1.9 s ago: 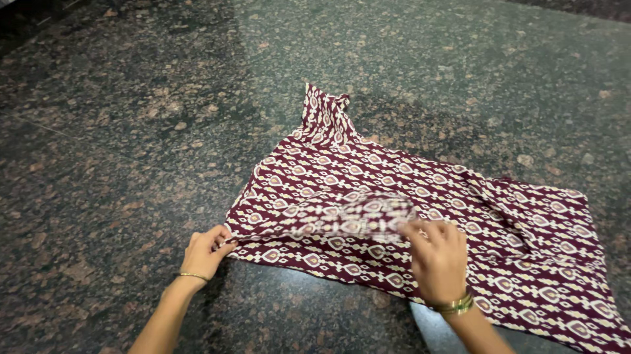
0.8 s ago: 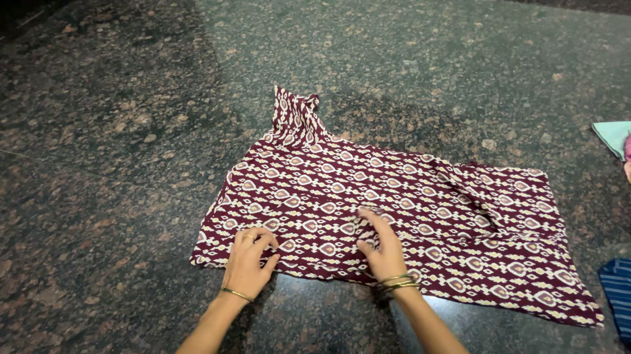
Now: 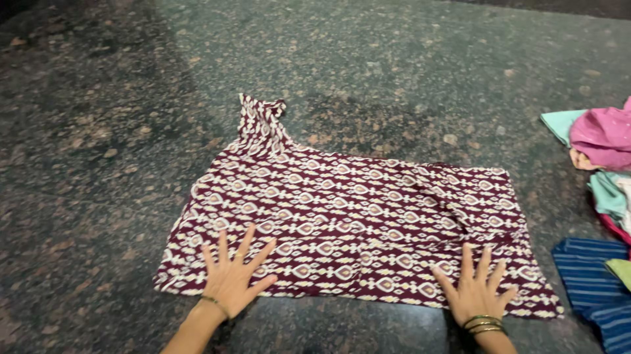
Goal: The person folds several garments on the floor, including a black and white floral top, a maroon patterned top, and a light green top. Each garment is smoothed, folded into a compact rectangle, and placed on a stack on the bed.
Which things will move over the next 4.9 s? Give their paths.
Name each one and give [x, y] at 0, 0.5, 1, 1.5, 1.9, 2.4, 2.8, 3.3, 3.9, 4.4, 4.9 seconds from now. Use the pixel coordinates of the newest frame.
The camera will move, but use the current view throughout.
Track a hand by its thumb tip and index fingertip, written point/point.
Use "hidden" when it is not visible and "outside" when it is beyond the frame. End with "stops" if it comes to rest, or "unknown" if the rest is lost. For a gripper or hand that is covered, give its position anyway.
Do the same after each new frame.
maroon patterned top: [350, 224] [332, 233] [328, 228] [331, 230] [336, 230] [336, 251] [335, 251] [349, 244] [316, 241] [330, 243] [325, 240]
left hand: [275, 279]/[274, 240] [287, 242]/[285, 214] [295, 230]/[293, 200] [292, 171]/[300, 148] [266, 157]/[268, 143] [238, 249]/[258, 231] [243, 261]/[252, 245] [199, 228]/[202, 224] [109, 222]/[173, 235] [201, 239]/[197, 242] [204, 221]/[188, 231]
right hand: [433, 269]/[468, 243] [464, 216]/[472, 203] [484, 191]/[499, 175] [464, 175]/[462, 155] [461, 172]/[460, 164] [498, 254]/[494, 241] [509, 271]/[505, 257] [288, 206]/[284, 196] [213, 307]/[191, 325] [256, 223]/[250, 205] [252, 229]/[241, 212]

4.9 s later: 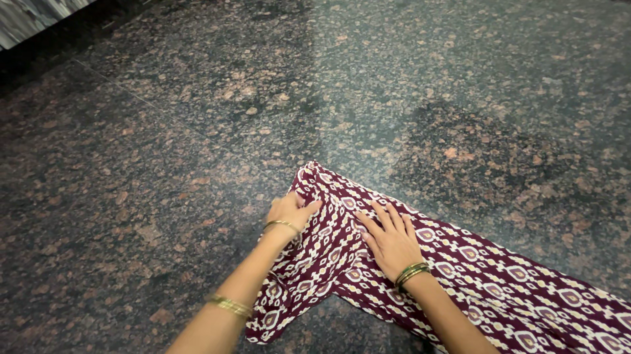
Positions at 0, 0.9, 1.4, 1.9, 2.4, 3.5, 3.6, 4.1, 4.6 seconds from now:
maroon patterned top: [439, 280] [435, 283] [449, 289] [461, 292] [463, 298] [480, 305] [473, 300] [443, 285] [501, 318]
left hand: [319, 205]/[301, 207] [277, 265]/[249, 274] [265, 238]/[257, 244] [326, 214]/[323, 218] [333, 208]/[327, 198] [372, 292]/[398, 239] [388, 290]/[409, 245] [467, 332]/[487, 299] [497, 332]/[502, 304]
right hand: [365, 234]/[359, 212] [357, 248]/[354, 236] [291, 307]/[292, 291] [457, 269]/[465, 245] [475, 280]/[476, 277] [478, 317]/[501, 285] [507, 326]/[523, 300] outside outside

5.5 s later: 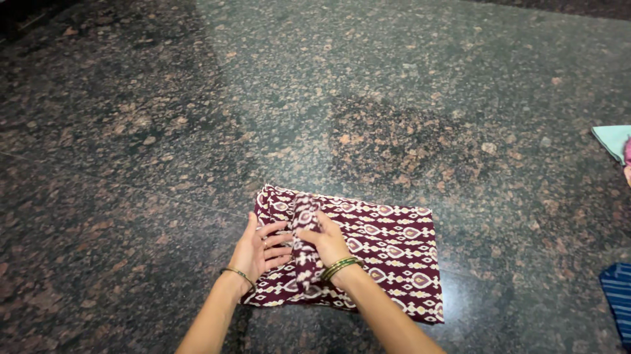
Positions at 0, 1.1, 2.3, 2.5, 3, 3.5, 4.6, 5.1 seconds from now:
maroon patterned top: [350, 254] [441, 251] [388, 263] [385, 263] [398, 263] [383, 264] [374, 232] [356, 243]
left hand: [249, 215]/[285, 226] outside [455, 283]/[452, 240] [453, 290]/[465, 247] [439, 246]/[440, 222] [298, 217]/[314, 228] [299, 202]/[333, 213] [310, 216]/[325, 226]
right hand: [298, 231]/[297, 216] [442, 321]/[437, 302] [565, 323]/[561, 324] [527, 282]/[539, 296] [557, 282]/[557, 294] [445, 240]/[446, 232] [385, 243]/[365, 211] [371, 299]/[372, 281]

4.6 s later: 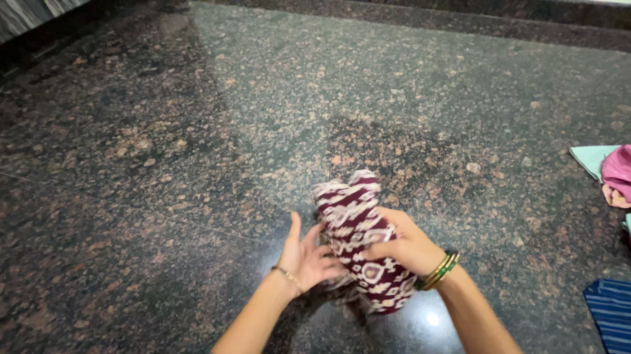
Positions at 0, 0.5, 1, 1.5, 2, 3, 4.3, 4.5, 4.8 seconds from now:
maroon patterned top: [360, 244] [344, 256] [369, 276] outside hidden hidden hidden hidden hidden
left hand: [290, 217]/[322, 228] [300, 231]/[314, 241] [356, 275]/[367, 277] outside unknown
right hand: [369, 252]/[350, 223] [359, 310]/[360, 292] [407, 291]/[392, 286] outside unknown

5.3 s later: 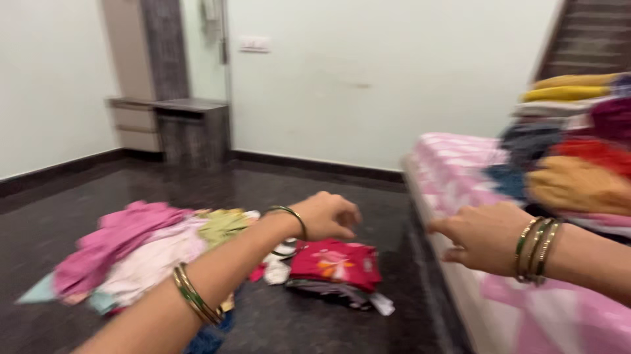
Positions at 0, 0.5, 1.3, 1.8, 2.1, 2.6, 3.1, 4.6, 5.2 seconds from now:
light green top: [223, 227] [223, 227] [223, 227] [217, 233] [131, 227] outside outside outside outside
left hand: [349, 239]/[353, 225] [188, 257]/[184, 251] [123, 310]/[121, 296] [91, 322]/[92, 322] [30, 310]/[71, 319] outside outside outside outside
right hand: [444, 261]/[435, 234] [273, 247]/[271, 239] [243, 301]/[246, 293] [221, 268]/[225, 258] [103, 325]/[85, 320] outside outside outside outside

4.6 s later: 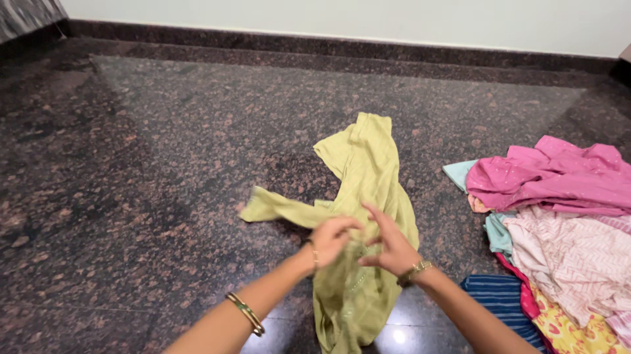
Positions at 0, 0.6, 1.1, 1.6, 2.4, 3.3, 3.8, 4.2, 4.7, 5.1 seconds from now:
light green top: [367, 231] [367, 191] [363, 206] [388, 199] [449, 153] [298, 59] [323, 62] [297, 173] [209, 225] [218, 244]
left hand: [345, 236]/[359, 229] [343, 223]/[331, 211] [258, 46]/[264, 60] [183, 75]/[202, 47] unknown
right hand: [365, 260]/[365, 214] [431, 104]/[430, 98] [506, 218]/[496, 170] outside unknown

